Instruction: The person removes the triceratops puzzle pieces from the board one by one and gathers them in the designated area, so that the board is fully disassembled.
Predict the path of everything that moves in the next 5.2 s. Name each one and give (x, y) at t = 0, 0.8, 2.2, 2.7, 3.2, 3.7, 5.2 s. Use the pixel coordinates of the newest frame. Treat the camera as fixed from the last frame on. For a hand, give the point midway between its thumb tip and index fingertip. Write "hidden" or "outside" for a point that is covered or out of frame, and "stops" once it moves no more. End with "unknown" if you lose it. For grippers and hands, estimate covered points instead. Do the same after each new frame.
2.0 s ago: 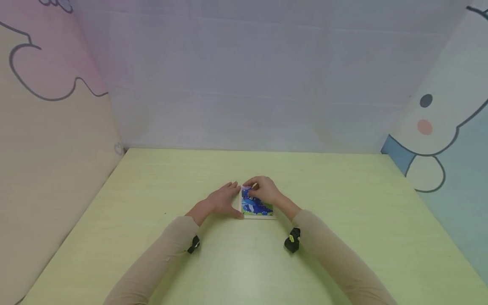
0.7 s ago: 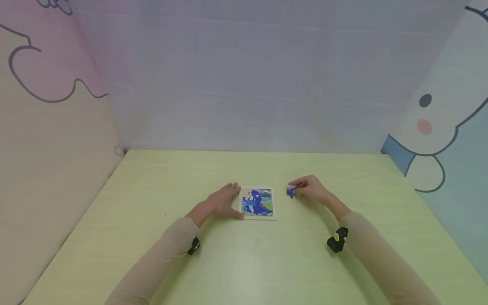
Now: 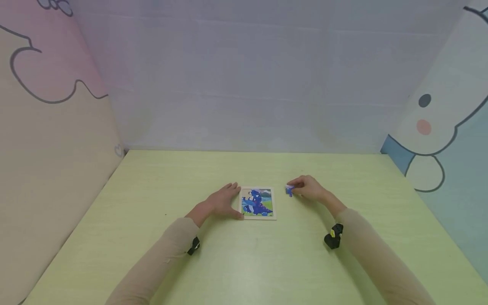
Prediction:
right hand: (289, 189) (286, 185) (255, 193) (256, 193) stops

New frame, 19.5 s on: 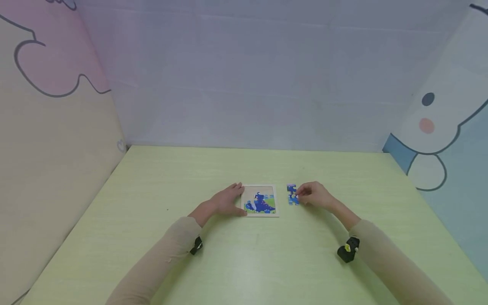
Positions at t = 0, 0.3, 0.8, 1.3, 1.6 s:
right hand: (296, 198) (296, 198) (296, 198) (289, 193) (275, 193)

